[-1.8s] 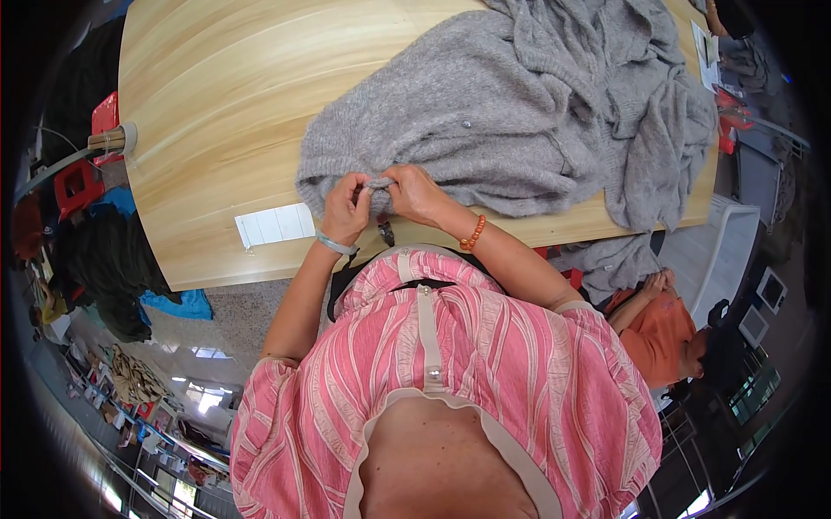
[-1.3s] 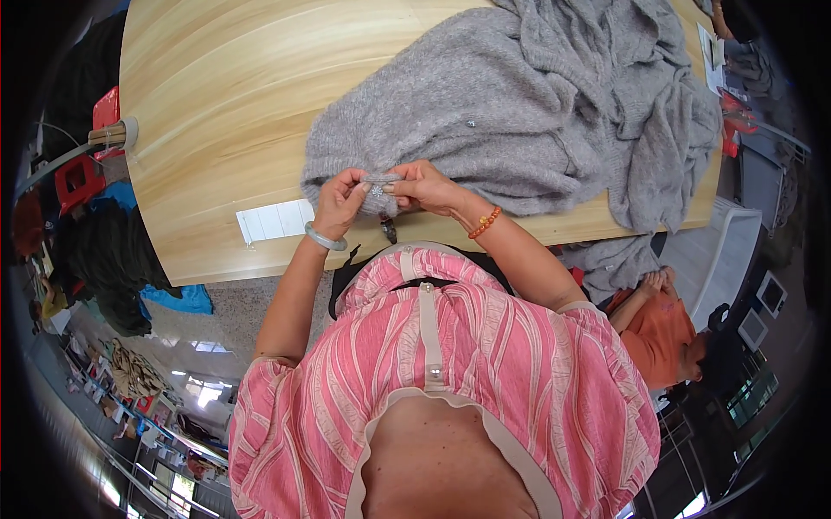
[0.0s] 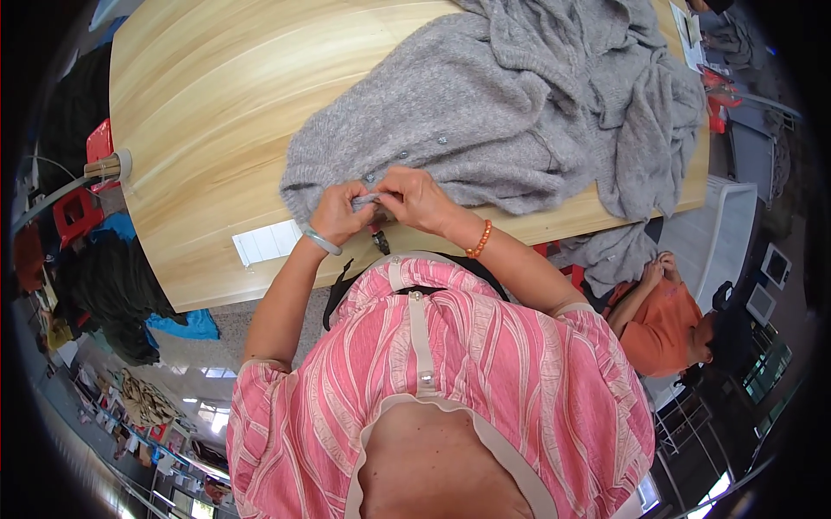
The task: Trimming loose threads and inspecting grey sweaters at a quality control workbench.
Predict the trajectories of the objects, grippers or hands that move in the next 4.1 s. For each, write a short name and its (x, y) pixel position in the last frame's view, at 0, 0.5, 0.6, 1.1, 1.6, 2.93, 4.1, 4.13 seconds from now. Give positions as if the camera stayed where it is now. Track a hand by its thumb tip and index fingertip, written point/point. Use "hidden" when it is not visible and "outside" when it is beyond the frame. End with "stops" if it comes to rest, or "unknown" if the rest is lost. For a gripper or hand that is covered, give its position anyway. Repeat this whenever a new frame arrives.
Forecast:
grey knit cardigan: (422, 130) (425, 131) (423, 132) (434, 119) (454, 121) (425, 130) (417, 132) (417, 132)
left hand: (372, 207)/(366, 203) (369, 210)/(368, 201) (363, 198)/(367, 191) (364, 180)/(362, 179) (358, 181)/(360, 180) (363, 196)/(361, 190) (350, 187)/(339, 182) (351, 187)/(341, 182)
right hand: (383, 200)/(379, 190) (381, 199)/(380, 190) (384, 196)/(382, 187) (375, 200)/(376, 188) (367, 190)/(367, 176) (383, 200)/(381, 192) (411, 195)/(409, 191) (410, 194)/(408, 190)

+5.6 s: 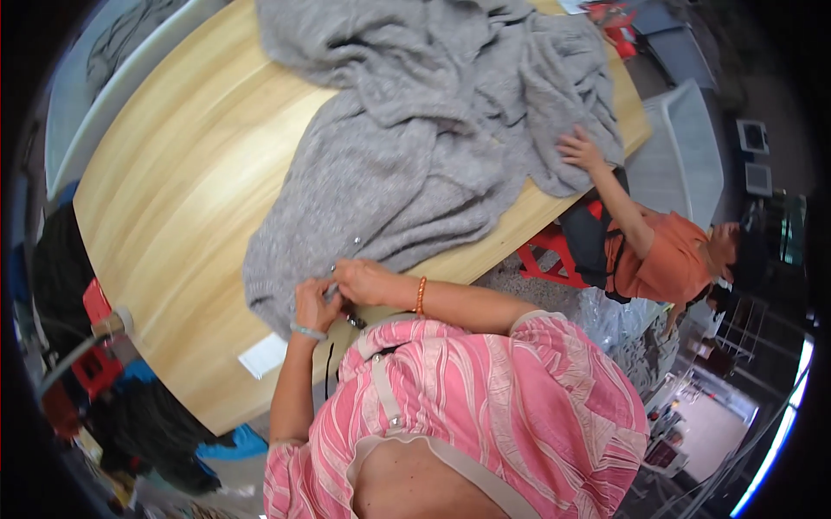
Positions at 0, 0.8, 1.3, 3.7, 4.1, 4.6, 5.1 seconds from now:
left hand: (338, 294)/(331, 288) (327, 269)/(329, 261) (340, 266)/(340, 266) (335, 279)/(336, 277) (335, 282)/(335, 281) (317, 283)/(309, 278) (357, 281)/(352, 279)
right hand: (343, 285)/(338, 282) (346, 284)/(341, 279) (350, 279)/(345, 270) (352, 278)/(352, 277) (349, 281)/(349, 282) (372, 278)/(374, 274) (366, 269)/(367, 271)

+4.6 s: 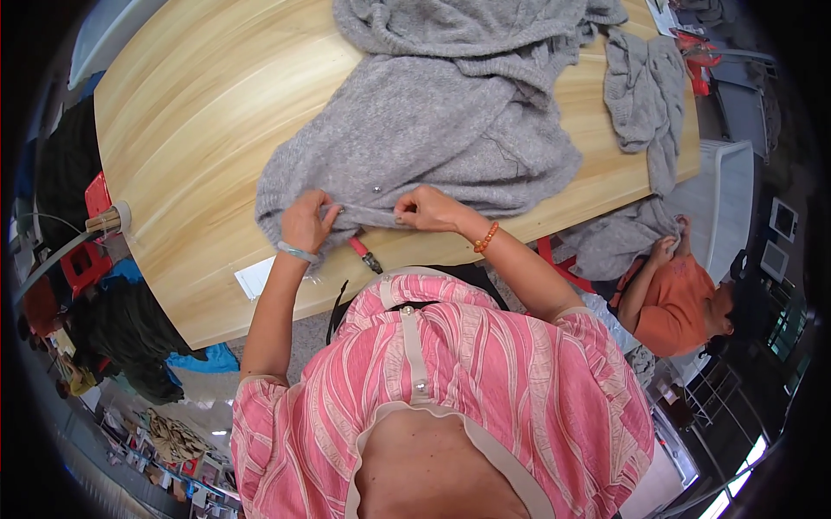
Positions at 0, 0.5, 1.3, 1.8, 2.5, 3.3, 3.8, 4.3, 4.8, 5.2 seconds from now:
grey knit cardigan: (415, 140) (418, 140) (425, 140) (437, 139) (428, 135) stops
left hand: (339, 214)/(332, 207) (384, 222)/(378, 218) (381, 223)/(374, 216) (371, 199)/(378, 186) (380, 183)/(378, 179) (383, 197)/(387, 193) stops
right hand: (399, 222)/(401, 219) (397, 212)/(397, 214) (396, 216)/(391, 209) (390, 210)/(391, 201) (393, 208)/(394, 198) (394, 201)/(397, 190) (393, 208)/(400, 200) (401, 206)/(401, 198) stops

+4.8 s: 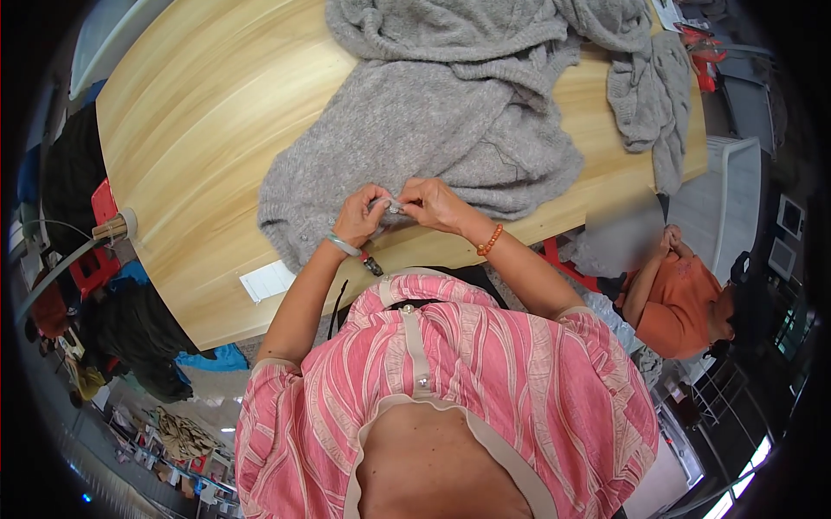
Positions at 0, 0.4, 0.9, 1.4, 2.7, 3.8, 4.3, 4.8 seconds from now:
grey knit cardigan: (415, 140) (419, 140) (421, 139) (419, 143) (268, 150) hidden hidden hidden
grey knit cardigan: (441, 26) (441, 26) (441, 26) (441, 26) (441, 26) outside (425, 18) (425, 18)
red air blow gun: (367, 261) (367, 261) (367, 261) (367, 261) (367, 261) (367, 261) (367, 261) (336, 196)
left hand: (384, 203)/(385, 199) (381, 202)/(383, 200) (377, 194)/(381, 196) (374, 189)/(378, 191) (283, 223)/(255, 178) (409, 121)/(410, 68) (340, 144)/(341, 134) (338, 197)/(326, 196)
right hand: (406, 208)/(402, 203) (401, 207)/(401, 205) (393, 191)/(396, 195) (388, 202)/(390, 191) (273, 226)/(252, 149) (485, 91)/(492, 59) (469, 128)/(474, 102) (350, 236)/(348, 194)

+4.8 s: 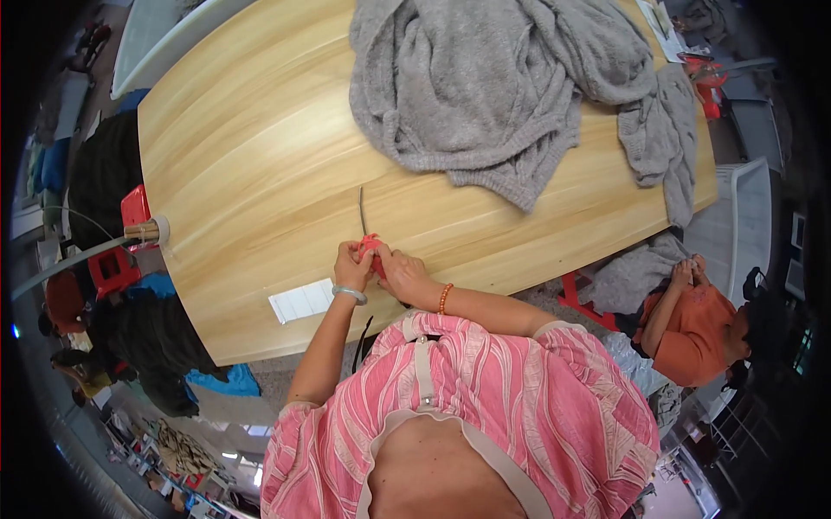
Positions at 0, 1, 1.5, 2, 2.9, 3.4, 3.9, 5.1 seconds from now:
grey knit cardigan: (448, 84) (446, 73) (449, 61) (435, 66) (443, 79) (447, 75) (404, 52) (388, 63)
red air blow gun: (371, 250) (477, 235) (569, 200) (537, 180) (510, 214) (515, 211) (618, 186) (600, 122)
left hand: (371, 249)/(361, 246) (405, 127)/(388, 107) (458, 141)/(463, 128) (453, 134)/(443, 101) (448, 154)/(446, 126) (445, 158)/(435, 125) (285, 185)/(289, 178) (484, 72)/(473, 73)
right hand: (381, 284)/(381, 247) (473, 248)/(481, 225) (544, 218)/(548, 191) (529, 205)/(531, 193) (515, 234)/(518, 218) (516, 232)/(518, 222) (591, 200)/(594, 188) (572, 156)/(572, 146)

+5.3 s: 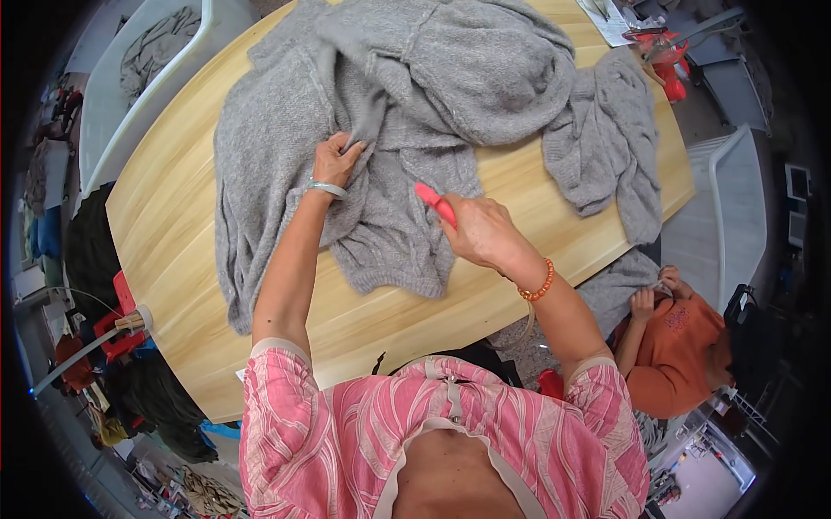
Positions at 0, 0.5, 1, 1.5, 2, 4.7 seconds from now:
grey knit cardigan: (283, 149) (287, 148) (285, 148) (288, 158) (291, 165) (240, 194)
grey knit cardigan: (480, 71) (480, 71) (480, 71) (480, 71) (480, 71) (445, 96)
red air blow gun: (434, 201) (430, 222) (406, 222) (395, 250) (387, 265) (597, 265)
left hand: (363, 145)/(359, 144) (342, 174)/(340, 165) (335, 176)/(337, 172) (322, 203)/(322, 203) (327, 208)/(331, 202) (382, 160)/(391, 128)
right hand: (442, 224)/(451, 214) (438, 238)/(441, 221) (419, 242)/(425, 228) (409, 264)/(411, 249) (401, 279)/(405, 266) (587, 276)/(591, 260)

